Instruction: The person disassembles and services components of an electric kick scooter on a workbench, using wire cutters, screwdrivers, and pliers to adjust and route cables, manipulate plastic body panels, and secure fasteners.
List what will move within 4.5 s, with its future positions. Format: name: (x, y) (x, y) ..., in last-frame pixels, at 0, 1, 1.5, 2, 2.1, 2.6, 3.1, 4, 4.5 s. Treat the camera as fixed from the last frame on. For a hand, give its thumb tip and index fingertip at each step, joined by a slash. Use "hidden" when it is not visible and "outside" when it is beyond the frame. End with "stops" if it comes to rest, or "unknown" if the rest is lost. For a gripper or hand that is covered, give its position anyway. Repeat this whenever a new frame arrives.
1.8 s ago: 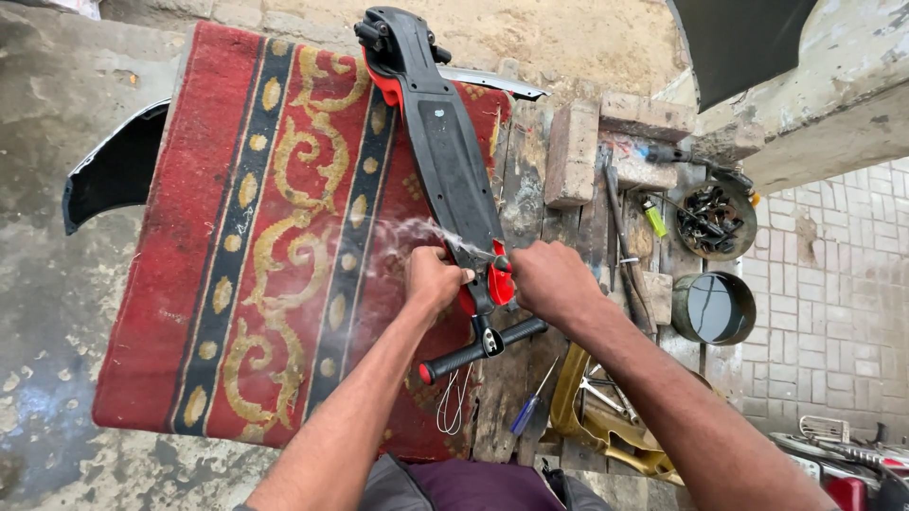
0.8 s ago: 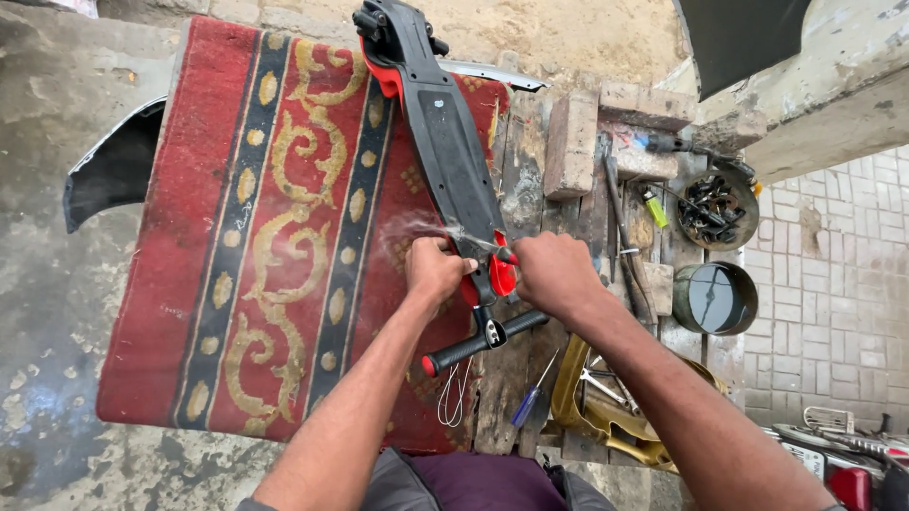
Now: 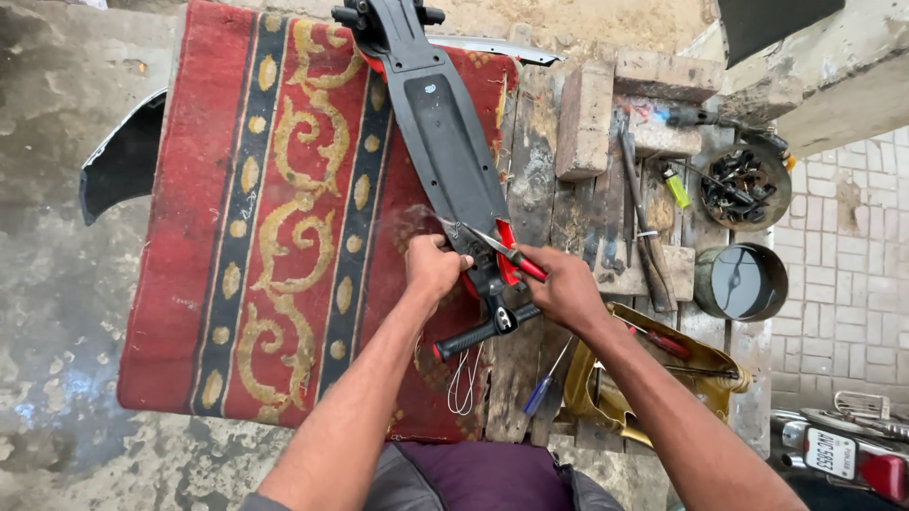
right hand: (517, 277)/(513, 249) (519, 279)/(508, 255) (524, 282)/(510, 256) (529, 282)/(514, 251) (529, 280)/(516, 251) (539, 275)/(524, 247) (541, 276)/(524, 247) (542, 287)/(524, 244) (544, 289)/(526, 245)

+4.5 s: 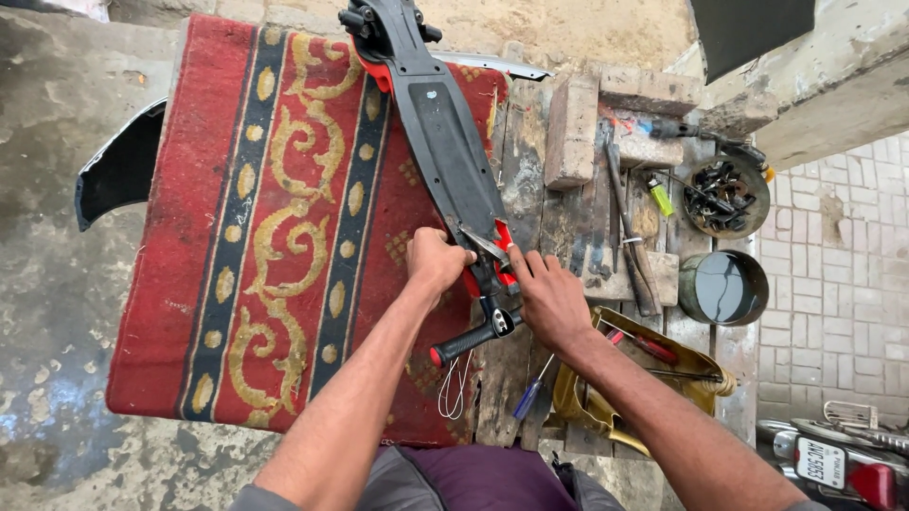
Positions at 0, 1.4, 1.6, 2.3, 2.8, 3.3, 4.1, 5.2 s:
black and red kick scooter: (449, 160) (454, 162) (447, 167) (436, 172) (435, 177) (433, 180) (426, 178) (423, 178)
red-handled long-nose pliers: (503, 257) (544, 265) (608, 271) (619, 299) stops
left hand: (475, 260)/(460, 256) (478, 258)/(452, 239) (473, 264)/(445, 243) (450, 269)/(441, 251) (448, 275)/(440, 260) (447, 280)/(437, 262) (426, 272)/(435, 267) (430, 278)/(435, 265)
right hand: (532, 292)/(513, 249) (551, 276)/(547, 241) (602, 279)/(621, 261) (688, 263)/(711, 267) (692, 280)/(711, 296) (591, 247)/(594, 239) (453, 299)/(427, 250) (455, 292)/(426, 239)

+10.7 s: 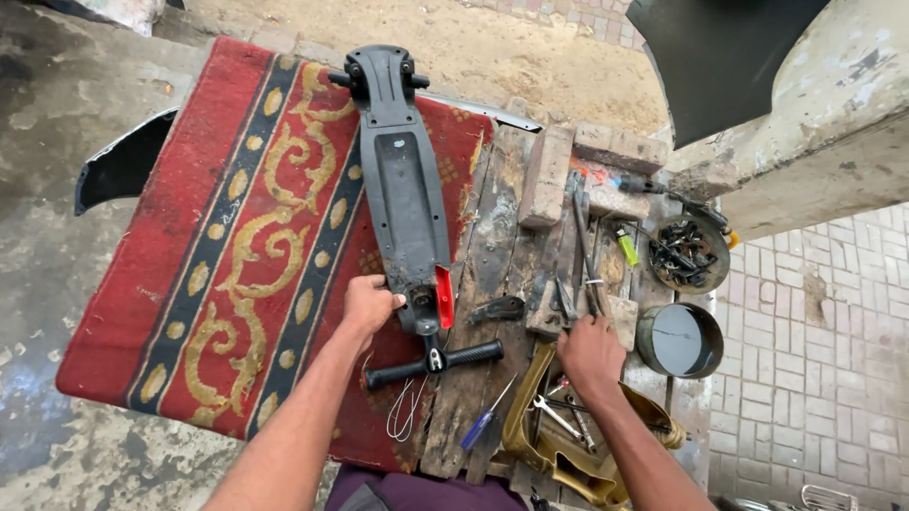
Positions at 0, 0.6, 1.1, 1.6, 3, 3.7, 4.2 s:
red-handled long-nose pliers: (571, 318) (571, 318) (588, 336) (650, 247) (650, 210) (647, 188) (644, 185)
right hand: (561, 339)/(584, 333) (555, 339)/(577, 344) (564, 329)/(594, 337) (634, 266)/(639, 268) (665, 239)/(661, 238) (665, 206)/(649, 180) (655, 197)/(651, 184)

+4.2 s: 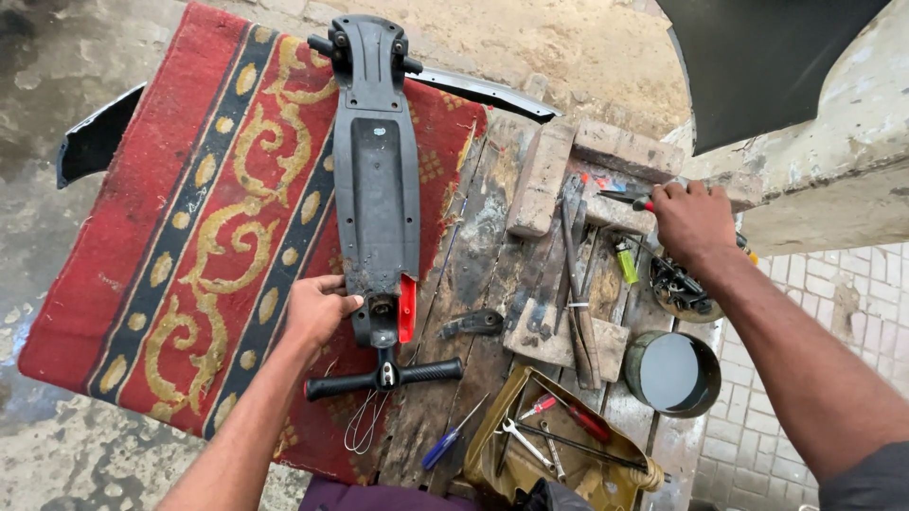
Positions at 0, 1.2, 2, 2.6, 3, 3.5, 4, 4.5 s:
right hand: (662, 210)/(659, 194) (666, 232)/(671, 219) (667, 222)/(672, 217) (655, 231)/(667, 232) (649, 233)/(668, 235) (644, 232)/(663, 235) (646, 230)/(659, 239) (646, 236)/(655, 247)

